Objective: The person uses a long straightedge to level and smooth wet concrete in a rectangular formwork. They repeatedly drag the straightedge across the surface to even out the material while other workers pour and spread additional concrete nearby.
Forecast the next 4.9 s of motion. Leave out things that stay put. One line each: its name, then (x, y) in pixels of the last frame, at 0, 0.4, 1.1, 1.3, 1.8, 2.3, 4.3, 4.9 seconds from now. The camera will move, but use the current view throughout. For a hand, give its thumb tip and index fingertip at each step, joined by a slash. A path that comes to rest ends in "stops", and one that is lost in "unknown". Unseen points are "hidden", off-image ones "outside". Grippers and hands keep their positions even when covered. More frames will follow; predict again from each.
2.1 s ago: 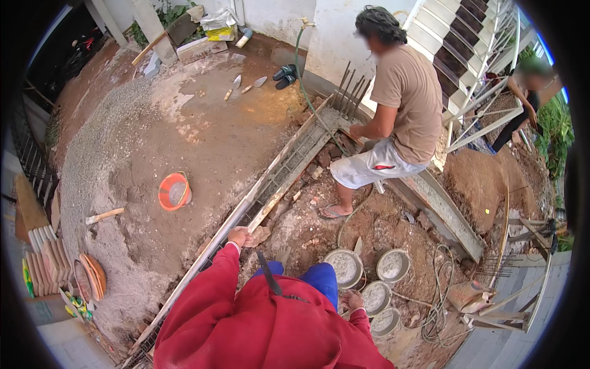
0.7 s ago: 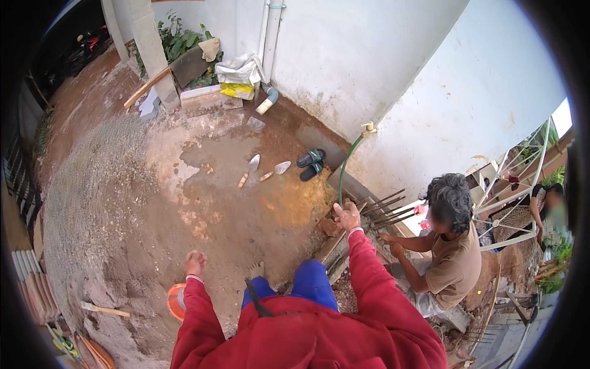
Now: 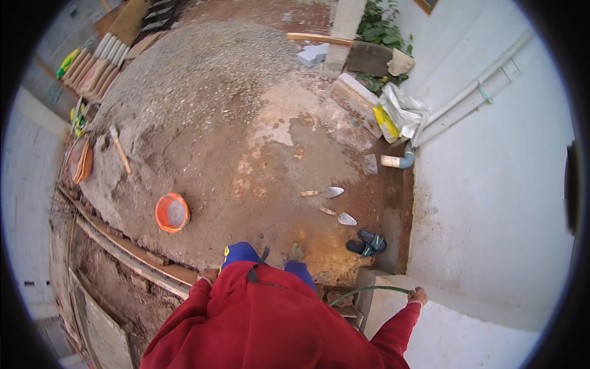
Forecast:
left hand: (210, 272)/(207, 272) (217, 267)/(220, 269) (192, 316)/(193, 314) (184, 340)/(187, 342) (99, 354)/(91, 358) (91, 306)/(85, 310) (151, 299)/(155, 301) (148, 279)/(151, 278)
right hand: (409, 281)/(409, 282) (378, 268)/(380, 266) (217, 210)/(218, 205) (189, 215)/(192, 212) (134, 201)/(137, 201) (154, 194)/(158, 194) (125, 203)/(128, 204) (100, 207)/(102, 206)

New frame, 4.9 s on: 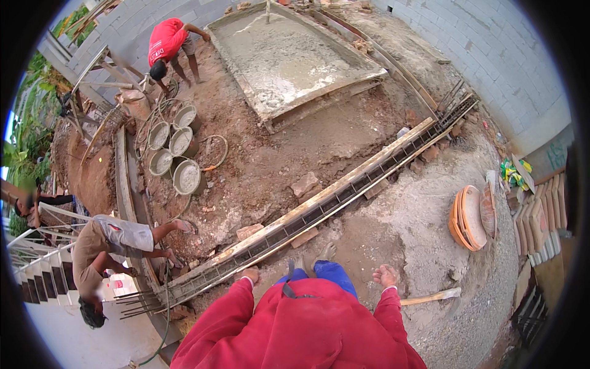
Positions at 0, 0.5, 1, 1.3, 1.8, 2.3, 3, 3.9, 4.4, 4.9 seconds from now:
left hand: (263, 271)/(263, 273) (283, 262)/(284, 265) (327, 197)/(324, 197) (311, 207)/(310, 208) (333, 168)/(331, 171) (328, 116)/(330, 119) (330, 94)/(331, 96) (353, 31)/(352, 34) (369, 21)/(368, 23) (361, 58)/(361, 59)
right hand: (381, 268)/(381, 268) (371, 294)/(369, 296) (421, 243)/(419, 243) (411, 264)/(408, 264) (404, 250)/(401, 250) (416, 154)/(415, 158) (403, 144)/(401, 146) (419, 120)/(417, 122) (418, 122)/(414, 123) (433, 78)/(432, 80)

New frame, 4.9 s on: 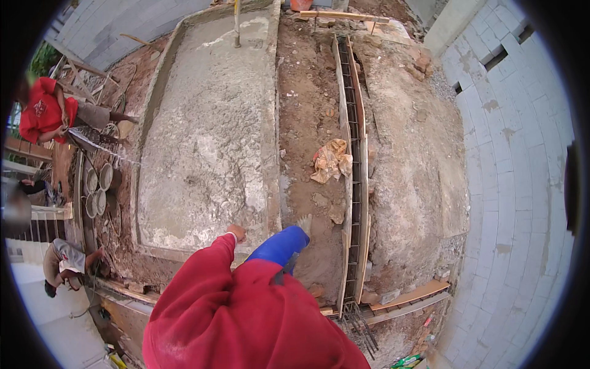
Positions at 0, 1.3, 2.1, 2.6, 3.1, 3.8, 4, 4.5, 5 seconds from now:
left hand: (245, 233)/(246, 234) (303, 257)/(303, 258) (295, 268)/(298, 266) (293, 272)/(296, 270) (287, 269)/(291, 268) (286, 268)/(290, 266) (285, 267)/(289, 265) stops
right hand: (332, 318)/(330, 316) (303, 136)/(303, 138) (322, 157)/(323, 157) (322, 159)/(322, 160) (324, 167)/(325, 166) (320, 168)/(322, 170) stops

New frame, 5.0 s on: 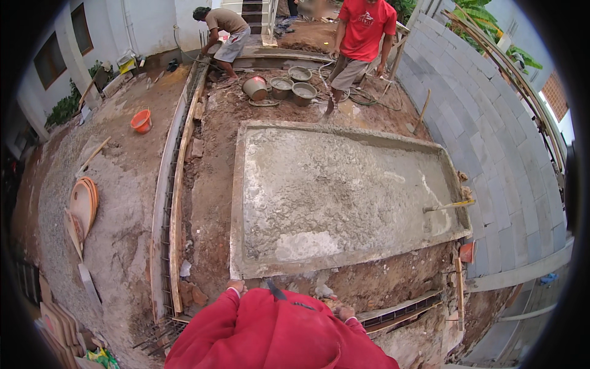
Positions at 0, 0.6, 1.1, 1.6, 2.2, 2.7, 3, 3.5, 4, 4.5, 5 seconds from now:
left hand: (243, 280)/(244, 283) (244, 279)/(245, 282) (244, 279)/(245, 281) (245, 281)/(246, 283) (246, 281)/(246, 283) (245, 280)/(245, 283) (245, 281)/(245, 284) (245, 281)/(246, 284) (231, 306)/(233, 308) (227, 325)/(229, 328) (236, 293)/(237, 295)
right hand: (336, 306)/(334, 307) (333, 308)/(332, 309) (336, 304)/(335, 303) (335, 306)/(334, 306) (334, 309)/(333, 310) (334, 309)/(331, 311) (332, 310)/(329, 312) (333, 309)/(331, 310) (329, 294)/(327, 294) (310, 283)/(311, 285) (333, 311)/(335, 314)

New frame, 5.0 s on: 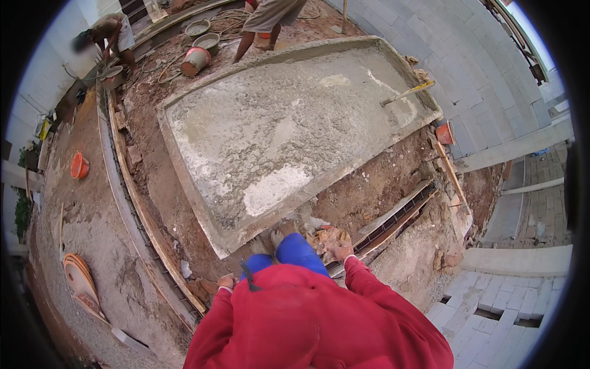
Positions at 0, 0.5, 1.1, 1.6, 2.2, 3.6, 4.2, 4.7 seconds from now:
hoe with yellow and white handle: (407, 93) (407, 93) (407, 93) (407, 93) (395, 98) (308, 172) (322, 177) (286, 166)
left hand: (227, 274)/(230, 275) (236, 225)/(237, 226) (309, 191)/(303, 192) (318, 199)/(319, 201) (373, 170)/(367, 171) (363, 194)/(357, 202) (366, 203)/(361, 209) (347, 178)/(345, 184)
right hand: (323, 246)/(327, 248) (336, 273)/(338, 274) (397, 193)/(395, 195) (414, 144)/(416, 139) (420, 97)/(417, 86) (322, 183)/(321, 180) (327, 189)/(328, 187) (302, 177)/(298, 171)

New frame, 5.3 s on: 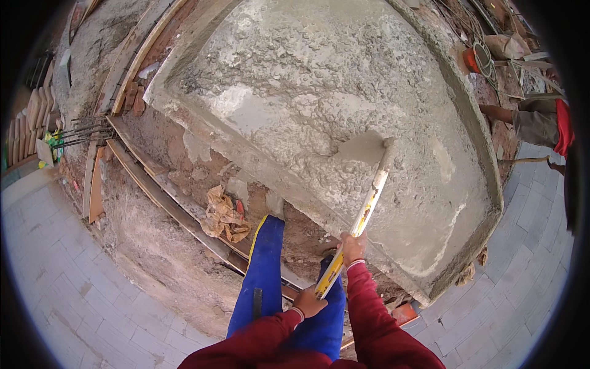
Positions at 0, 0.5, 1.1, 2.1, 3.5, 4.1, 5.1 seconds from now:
hoe with yellow and white handle: (369, 205) (296, 173) (242, 120) (234, 106) (247, 91) (331, 154) (411, 264)
left hand: (322, 297)/(317, 286) (241, 240)/(234, 230) (248, 212)/(237, 208) (251, 193)/(241, 191) (301, 185)/(299, 185) (327, 272)/(324, 274) (388, 248)/(385, 238)
right hand: (344, 230)/(350, 228) (285, 179)/(286, 180) (239, 142)/(244, 139) (232, 124)/(240, 123) (261, 119)/(273, 105) (320, 190)/(330, 186) (393, 251)/(391, 250)

